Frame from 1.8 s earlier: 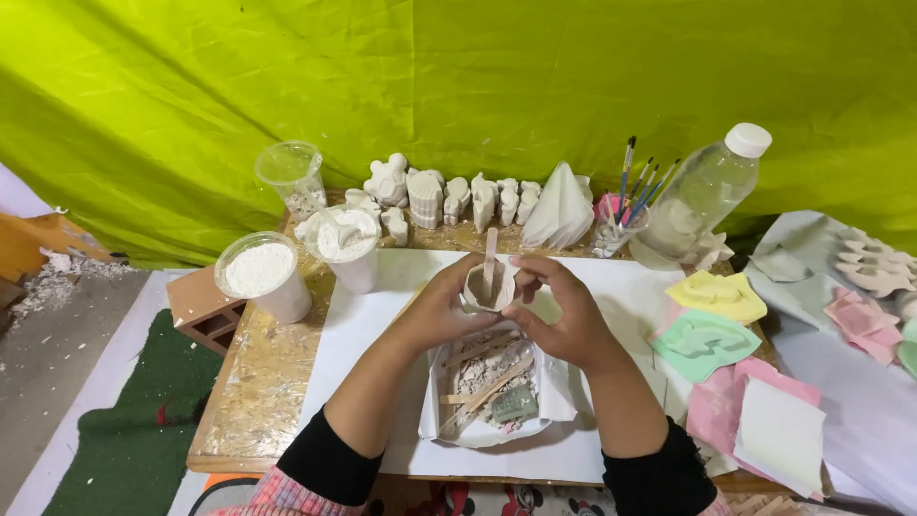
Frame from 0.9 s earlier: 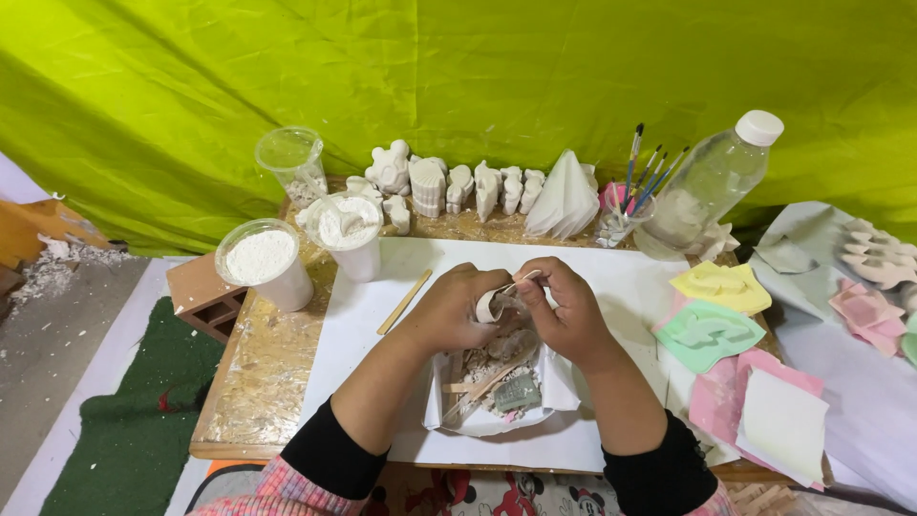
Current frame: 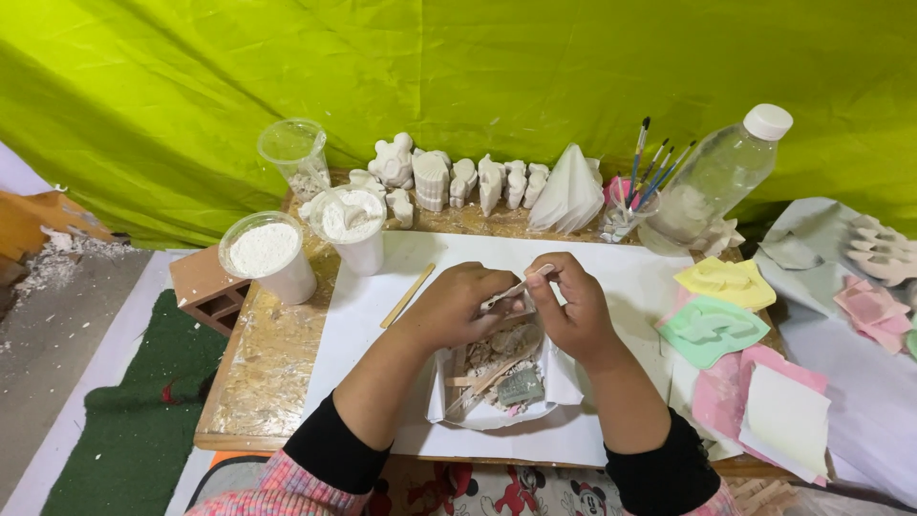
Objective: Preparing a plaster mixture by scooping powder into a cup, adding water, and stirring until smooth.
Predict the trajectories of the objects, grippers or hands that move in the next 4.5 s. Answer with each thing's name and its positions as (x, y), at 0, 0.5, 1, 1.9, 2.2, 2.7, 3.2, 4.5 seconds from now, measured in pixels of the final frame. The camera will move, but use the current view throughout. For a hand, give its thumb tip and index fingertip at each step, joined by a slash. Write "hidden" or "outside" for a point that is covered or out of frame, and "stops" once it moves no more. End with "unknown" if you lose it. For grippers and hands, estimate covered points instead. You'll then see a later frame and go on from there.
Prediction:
plaster-coated wooden stick: (517, 288) (522, 291) (540, 271) (539, 277) (543, 278) (558, 272) (550, 275) (546, 281)
left hand: (509, 303)/(511, 293) (522, 334)/(515, 297) (504, 312)/(511, 275) (511, 307)/(510, 292) (502, 305)/(512, 286) (525, 321)/(517, 284) (509, 311)/(517, 297) (513, 306)/(510, 292)
right hand: (534, 276)/(527, 275) (527, 283)/(523, 288) (554, 258)/(543, 256) (554, 260)/(549, 270) (568, 255)/(555, 270) (587, 249)/(574, 263) (563, 244)/(554, 263) (563, 254)/(556, 271)

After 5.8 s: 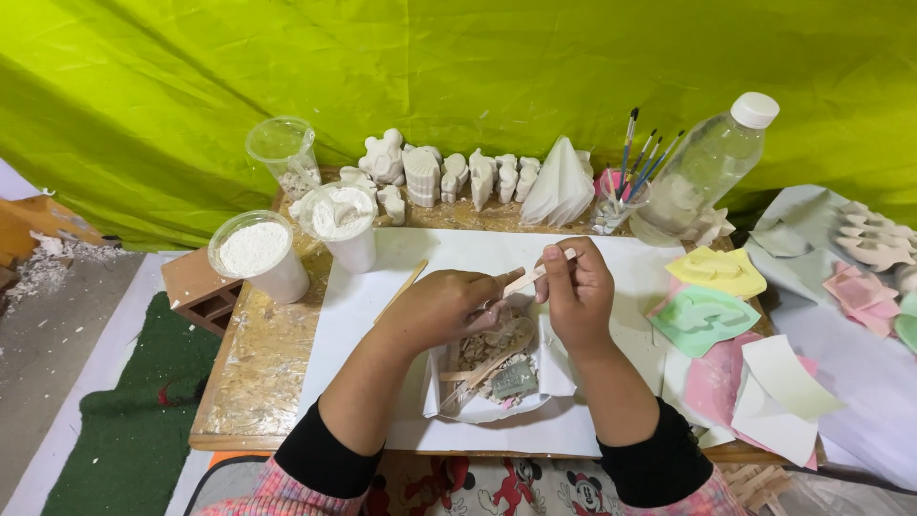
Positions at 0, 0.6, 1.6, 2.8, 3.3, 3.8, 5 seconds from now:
left hand: (497, 311)/(496, 300) (499, 307)/(508, 289) (503, 324)/(504, 290) (490, 293)/(489, 285) (500, 304)/(493, 289) (492, 298)/(491, 286) (516, 298)/(490, 309)

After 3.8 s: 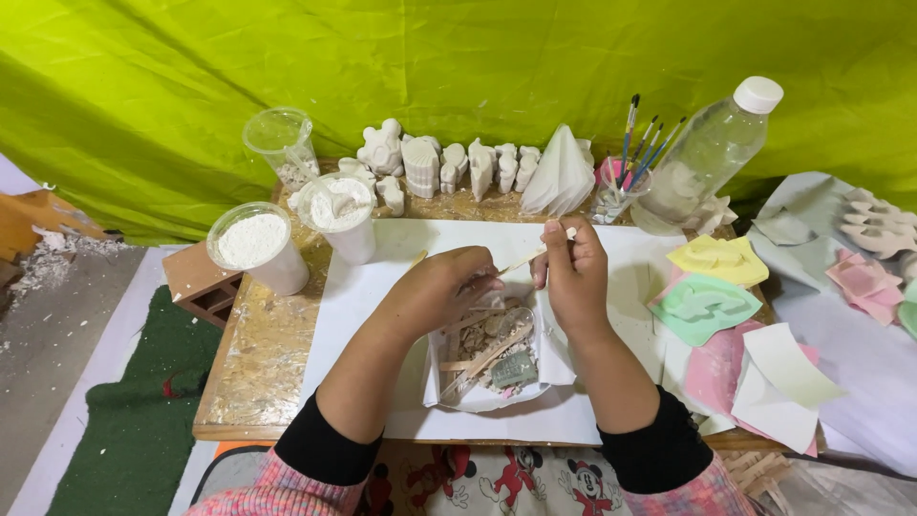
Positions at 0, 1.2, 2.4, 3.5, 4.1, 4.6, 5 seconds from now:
small clear plastic mixing cup: (480, 291) (494, 312) (501, 315) (485, 311) (489, 272) (495, 246) (490, 237)
left hand: (490, 288)/(488, 276) (513, 288)/(488, 299) (510, 327)/(506, 301) (501, 300)/(497, 291) (466, 231)/(471, 249) (495, 272)/(490, 236) (489, 269)/(477, 205)

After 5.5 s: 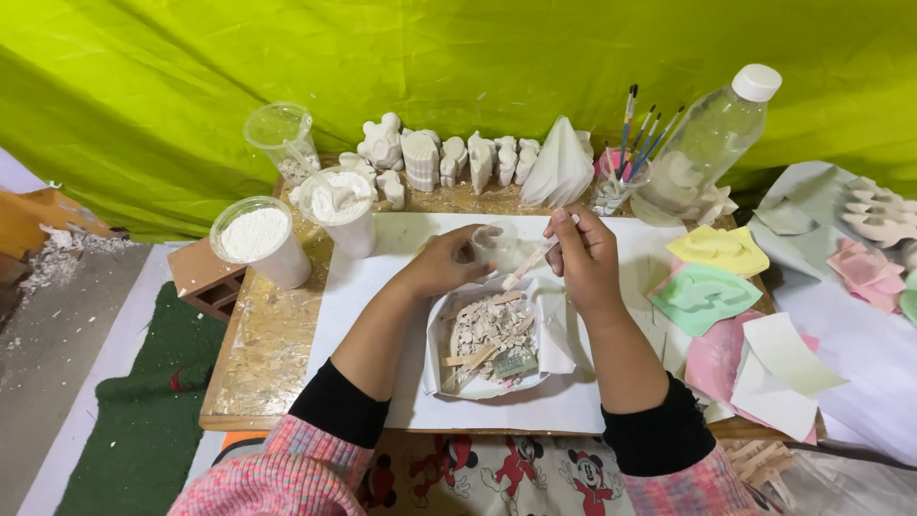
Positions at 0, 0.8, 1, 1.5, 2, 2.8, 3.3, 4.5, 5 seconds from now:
plaster-coated wooden stick: (533, 259) (530, 259) (497, 223) (454, 233) (456, 240) (438, 234) (455, 249) (464, 257) (478, 252)
left hand: (495, 271)/(490, 237) (506, 289)/(510, 282) (494, 264)/(491, 259) (480, 247)/(475, 253) (484, 245)/(472, 253) (466, 246)/(459, 249) (483, 267)/(485, 262) (485, 280)/(476, 274) (488, 271)/(471, 276)
right hand: (562, 210)/(547, 236) (539, 234)/(529, 249) (529, 241)/(518, 238) (494, 260)/(496, 272) (493, 251)/(493, 268) (492, 292)/(493, 272) (499, 266)/(492, 269) (508, 273)/(498, 271) (492, 302)/(494, 297)

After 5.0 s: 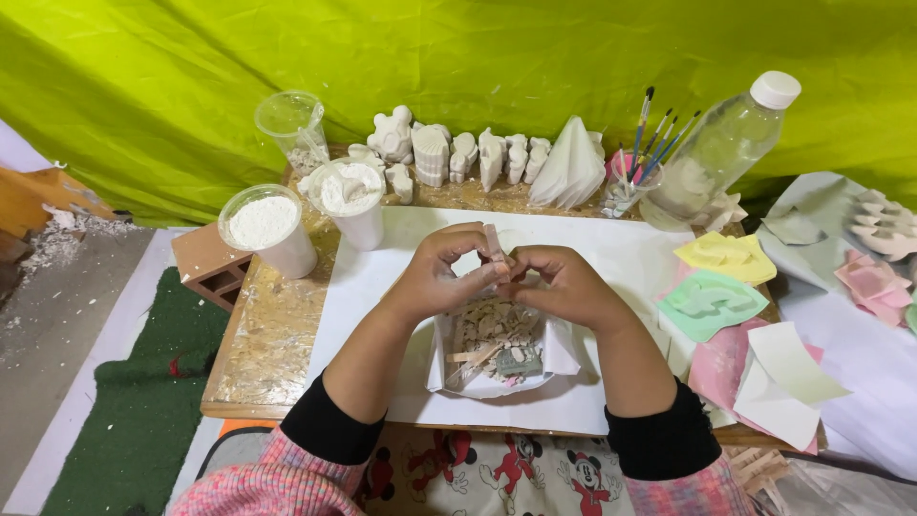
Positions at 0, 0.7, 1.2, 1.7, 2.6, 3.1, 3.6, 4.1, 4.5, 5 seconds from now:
small clear plastic mixing cup: (509, 244) (509, 244) (509, 244) (509, 244) (509, 244) (509, 244) (521, 255) (525, 274) stops
plaster-coated wooden stick: (496, 248) (543, 230) (645, 268) (660, 259) (610, 268) (587, 264) (576, 245) stops
white paper tray of plaster scraps: (500, 338) (500, 338) (509, 340) (460, 333) (315, 333) (298, 333) stops
plastic cup of plaster powder: (352, 205) (352, 205) (352, 205) (352, 205) (352, 205) (342, 200) (348, 198) (347, 198) (419, 193) (483, 211)
clear plastic spoon: (342, 181) (342, 181) (342, 181) (342, 181) (342, 181) (342, 181) (335, 173) (332, 167) (414, 171) (479, 188)
left hand: (506, 267)/(488, 272) (504, 259)/(501, 260) (484, 308)/(487, 309) (386, 354)/(393, 350) (264, 300)/(277, 290) (403, 183)/(291, 191) (397, 188)/(308, 197) (387, 181)/(307, 200) (459, 190)/(385, 177) (516, 232)/(457, 183)
right hand: (505, 299)/(507, 293) (538, 272)/(541, 260) (602, 275)/(607, 270) (610, 262)/(616, 255) (607, 251)/(595, 265) (592, 270)/(601, 255) (527, 285)/(517, 256) (531, 291)/(527, 289) (528, 299)/(532, 282) (574, 226)/(580, 217)

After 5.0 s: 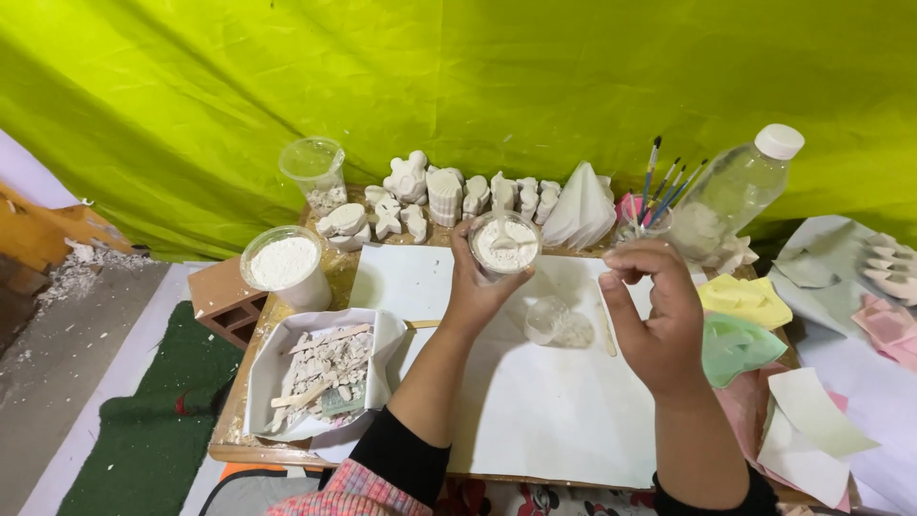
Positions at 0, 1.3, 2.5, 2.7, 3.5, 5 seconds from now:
clear plastic spoon: (502, 229) (570, 223) (573, 226) (572, 227) (570, 223) (583, 233)
left hand: (538, 273)/(481, 224) (545, 270)/(491, 217) (546, 273)/(494, 219) (546, 273)/(493, 219) (544, 264)/(491, 206) (543, 271)/(493, 215)
right hand: (601, 272)/(607, 263) (586, 215)/(581, 216) (583, 213)/(598, 213) (579, 214)/(592, 215) (607, 204)/(615, 205) (648, 215)/(638, 212)

